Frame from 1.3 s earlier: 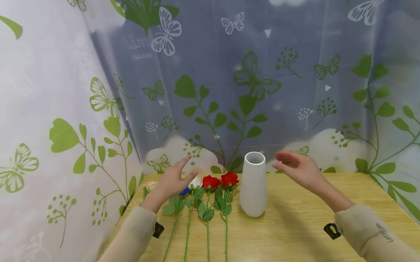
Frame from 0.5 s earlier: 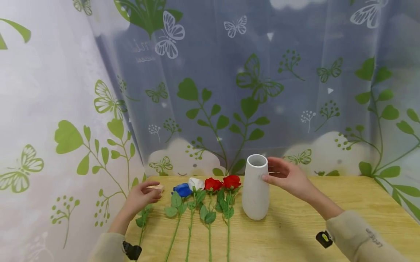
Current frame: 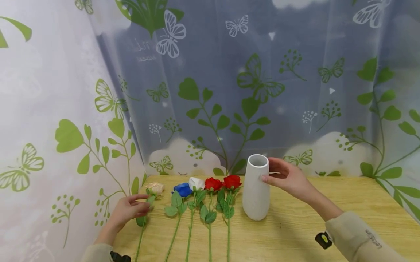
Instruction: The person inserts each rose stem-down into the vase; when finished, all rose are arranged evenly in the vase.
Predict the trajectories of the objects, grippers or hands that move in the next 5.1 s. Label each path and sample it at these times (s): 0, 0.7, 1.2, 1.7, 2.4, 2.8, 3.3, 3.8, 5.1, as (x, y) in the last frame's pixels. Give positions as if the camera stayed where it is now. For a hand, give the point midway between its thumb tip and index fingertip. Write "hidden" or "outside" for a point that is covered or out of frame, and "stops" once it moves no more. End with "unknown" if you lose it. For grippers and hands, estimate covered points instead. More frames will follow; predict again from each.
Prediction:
peach rose: (149, 204) (149, 204) (149, 204) (145, 207) (150, 202) (153, 190) (164, 171) (171, 154) (216, 113)
left hand: (152, 197) (147, 212) (149, 219) (150, 217) (155, 209) (161, 197) (171, 179) (180, 162) (222, 123)

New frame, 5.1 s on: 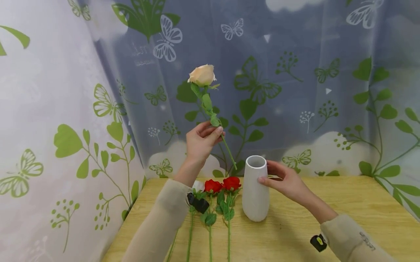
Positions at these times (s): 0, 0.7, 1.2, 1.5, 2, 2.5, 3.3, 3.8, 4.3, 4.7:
peach rose: (212, 115) (231, 113) (235, 121) (238, 128) (245, 134) (248, 137) (251, 142) (257, 152) stops
left hand: (219, 125) (238, 123) (241, 133) (244, 139) (249, 147) (249, 150) (248, 153) (237, 157) (212, 167) (192, 179)

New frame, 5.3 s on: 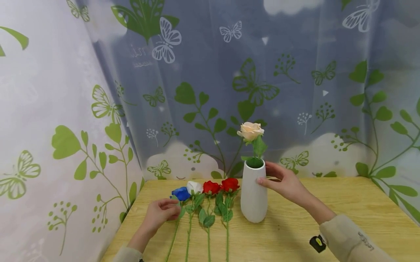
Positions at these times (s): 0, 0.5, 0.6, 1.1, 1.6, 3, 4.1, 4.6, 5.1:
blue rose: (178, 213) (178, 213) (178, 213) (178, 213) (179, 212) (182, 174) (186, 138) (189, 132) (206, 130)
left hand: (181, 201) (178, 216) (178, 217) (178, 220) (180, 221) (184, 177) (193, 141) (197, 134) (214, 136)

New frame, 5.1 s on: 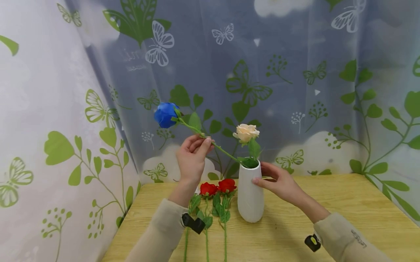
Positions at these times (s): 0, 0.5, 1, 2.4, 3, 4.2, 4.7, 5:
blue rose: (198, 132) (224, 139) (237, 148) (238, 151) (242, 147) stops
left hand: (208, 137) (233, 149) (241, 158) (240, 158) (240, 153) (197, 181) (187, 199) (188, 208)

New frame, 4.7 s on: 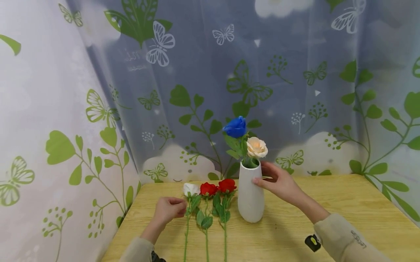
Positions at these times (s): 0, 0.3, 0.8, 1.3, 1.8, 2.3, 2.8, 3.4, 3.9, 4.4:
white rose: (188, 211) (188, 211) (188, 211) (187, 212) (187, 213) (186, 198) (179, 172) (172, 150) (167, 146) (183, 138)
left hand: (187, 199) (188, 208) (188, 214) (190, 215) (190, 215) (193, 200) (188, 175) (181, 151) (178, 145) (195, 140)

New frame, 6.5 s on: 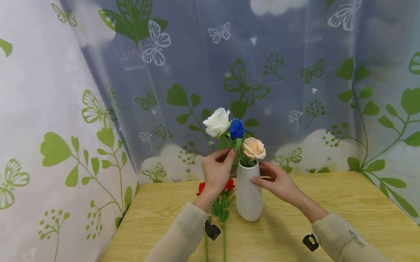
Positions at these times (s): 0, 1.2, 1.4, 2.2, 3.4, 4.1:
left hand: (234, 149) (234, 147) (234, 150) (234, 151) (209, 193) (204, 211)

